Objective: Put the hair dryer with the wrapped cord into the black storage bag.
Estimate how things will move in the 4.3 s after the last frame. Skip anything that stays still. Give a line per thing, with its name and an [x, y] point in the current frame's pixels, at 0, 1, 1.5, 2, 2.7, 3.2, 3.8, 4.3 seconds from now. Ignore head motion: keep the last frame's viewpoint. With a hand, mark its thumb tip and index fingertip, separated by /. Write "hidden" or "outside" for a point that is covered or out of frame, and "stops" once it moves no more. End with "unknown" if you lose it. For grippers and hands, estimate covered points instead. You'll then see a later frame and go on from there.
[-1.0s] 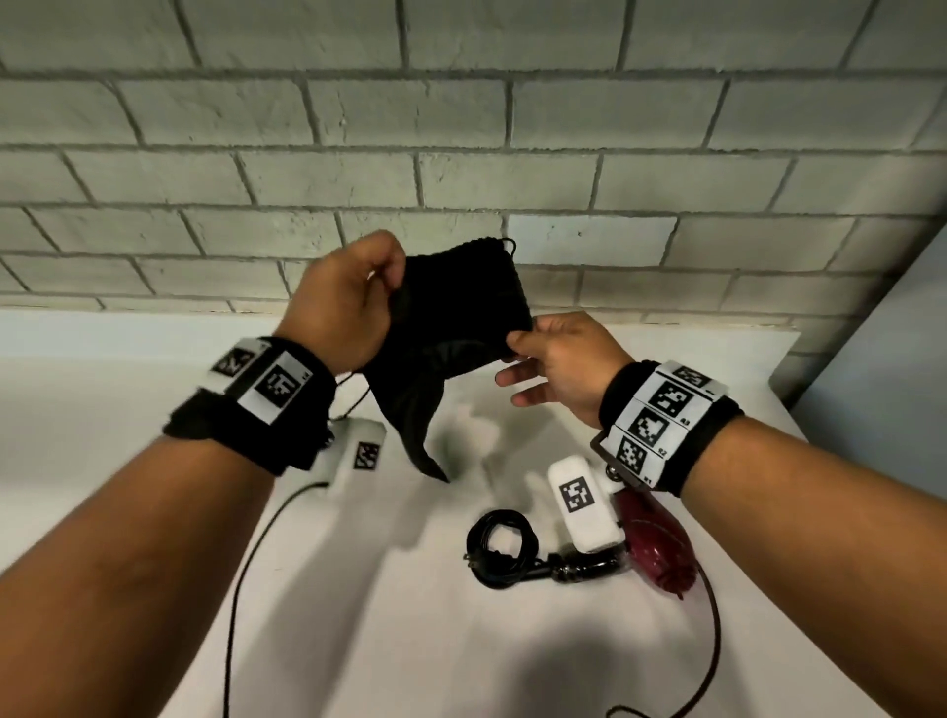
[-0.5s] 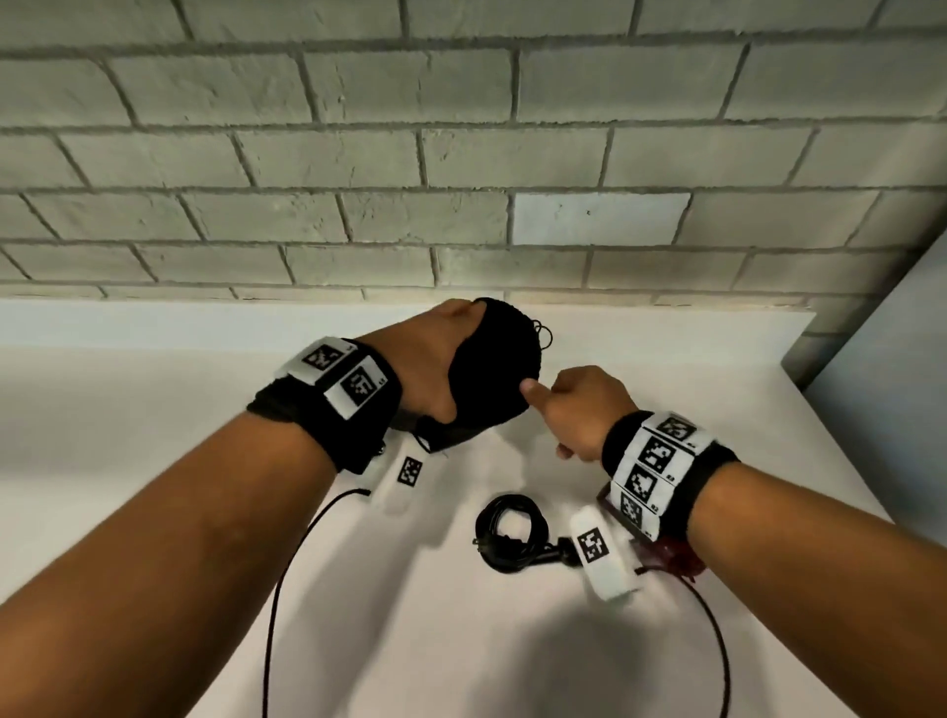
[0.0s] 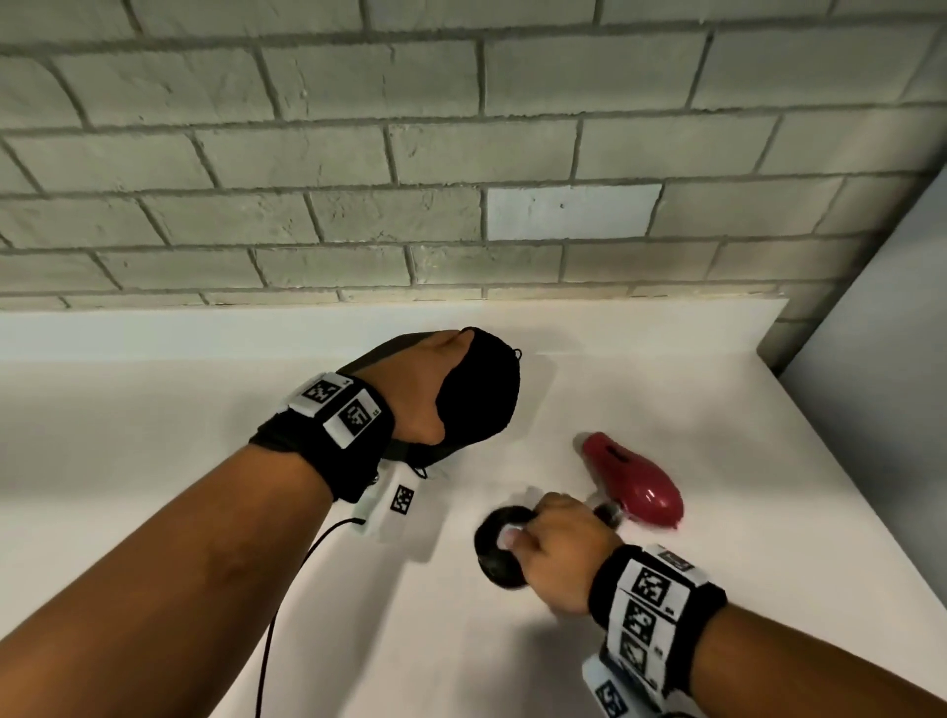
black drawstring storage bag: [466, 388] [434, 389] [469, 419] [504, 415] [509, 436] [609, 382] [784, 474] [759, 371]
red hair dryer with coiled black cord: [624, 489] [552, 429] [586, 559] hidden hidden hidden hidden hidden
left hand: [451, 428]/[465, 326] [467, 464]/[510, 362] [494, 538]/[567, 427] [542, 569]/[602, 445] [405, 574]/[429, 569] [523, 383]/[456, 379] [672, 344]/[655, 354] [692, 298]/[682, 316]
right hand: [507, 538]/[534, 561] [626, 562]/[588, 514] [582, 548]/[574, 532] [524, 547]/[557, 481] [647, 472]/[635, 466] [714, 320]/[752, 357] [894, 342]/[934, 345] [845, 305]/[862, 277]

